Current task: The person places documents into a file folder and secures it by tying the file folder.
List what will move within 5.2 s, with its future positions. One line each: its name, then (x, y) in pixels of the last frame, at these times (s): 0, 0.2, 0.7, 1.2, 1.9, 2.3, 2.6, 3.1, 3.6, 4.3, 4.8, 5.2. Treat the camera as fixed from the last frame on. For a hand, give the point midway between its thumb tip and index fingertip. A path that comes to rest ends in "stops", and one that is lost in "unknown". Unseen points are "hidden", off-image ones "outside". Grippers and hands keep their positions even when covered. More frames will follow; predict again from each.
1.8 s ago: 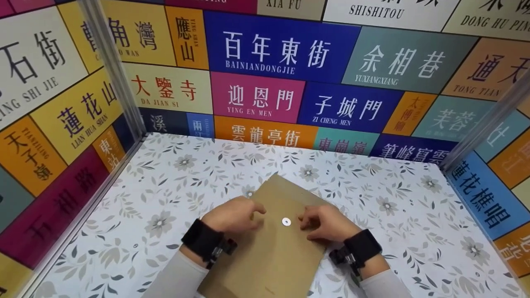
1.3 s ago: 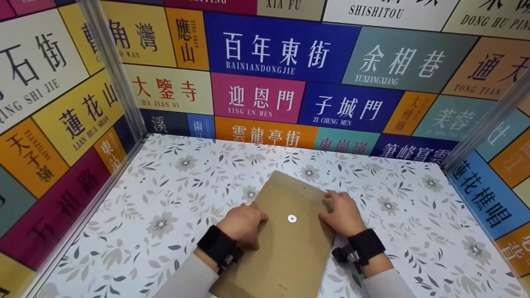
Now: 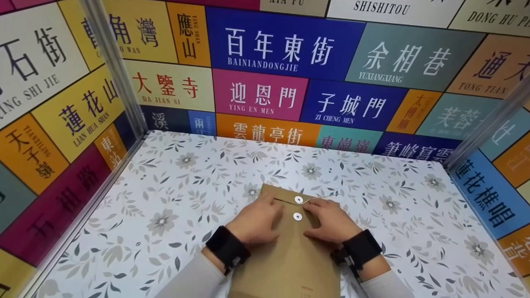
brown string-tie file envelope: (288, 248) (290, 250) (291, 252) (296, 255) (294, 236) (313, 241) (319, 241) (321, 239) stops
left hand: (280, 222) (283, 216) (280, 222) (285, 227) (265, 218) (271, 241) (273, 253) (281, 250) (280, 246) stops
right hand: (308, 215) (306, 218) (305, 219) (311, 207) (313, 231) (327, 222) (330, 220) (321, 217) (276, 215) (294, 213) (299, 212) (307, 218)

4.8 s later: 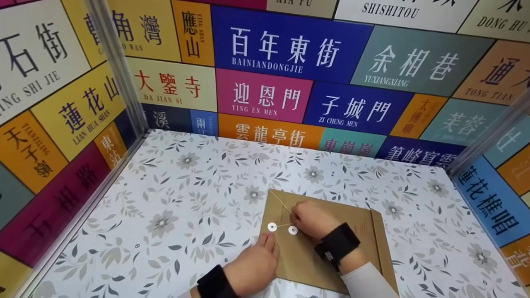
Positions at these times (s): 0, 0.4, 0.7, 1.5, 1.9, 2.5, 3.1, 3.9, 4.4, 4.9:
left hand: (281, 251) (281, 249) (281, 249) (281, 251) (279, 255) (278, 256) (279, 257) (290, 251) (296, 246) (296, 250)
right hand: (301, 216) (309, 222) (308, 232) (295, 254) (293, 261) (304, 235) (295, 202) (288, 215) stops

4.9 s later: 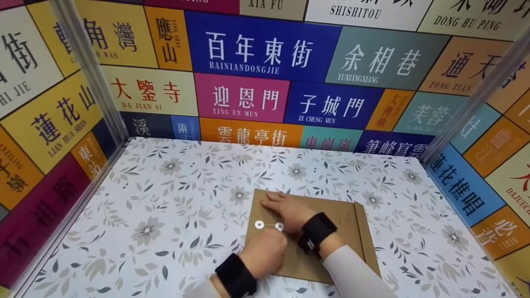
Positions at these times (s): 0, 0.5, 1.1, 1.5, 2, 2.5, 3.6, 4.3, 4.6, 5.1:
brown string-tie file envelope: (311, 236) (312, 236) (312, 235) (310, 236) (311, 235) (312, 237) (302, 249) stops
left hand: (283, 246) (278, 243) (269, 253) (248, 248) (226, 233) (226, 225) (250, 203) (251, 204) (249, 207) (259, 250)
right hand: (272, 211) (275, 211) (275, 211) (277, 211) (276, 211) (276, 217) (277, 225) stops

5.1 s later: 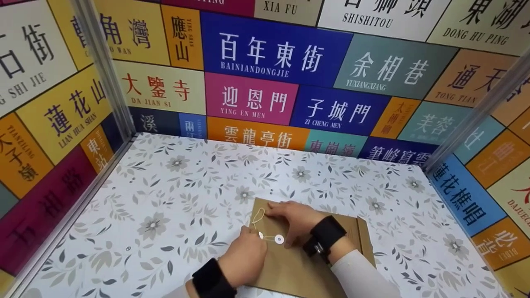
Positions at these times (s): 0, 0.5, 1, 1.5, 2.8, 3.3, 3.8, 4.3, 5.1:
left hand: (263, 249) (268, 254) (272, 262) stops
right hand: (281, 224) (280, 224) (280, 224) (272, 210) (298, 218) (315, 223) (320, 232) (314, 251) unknown

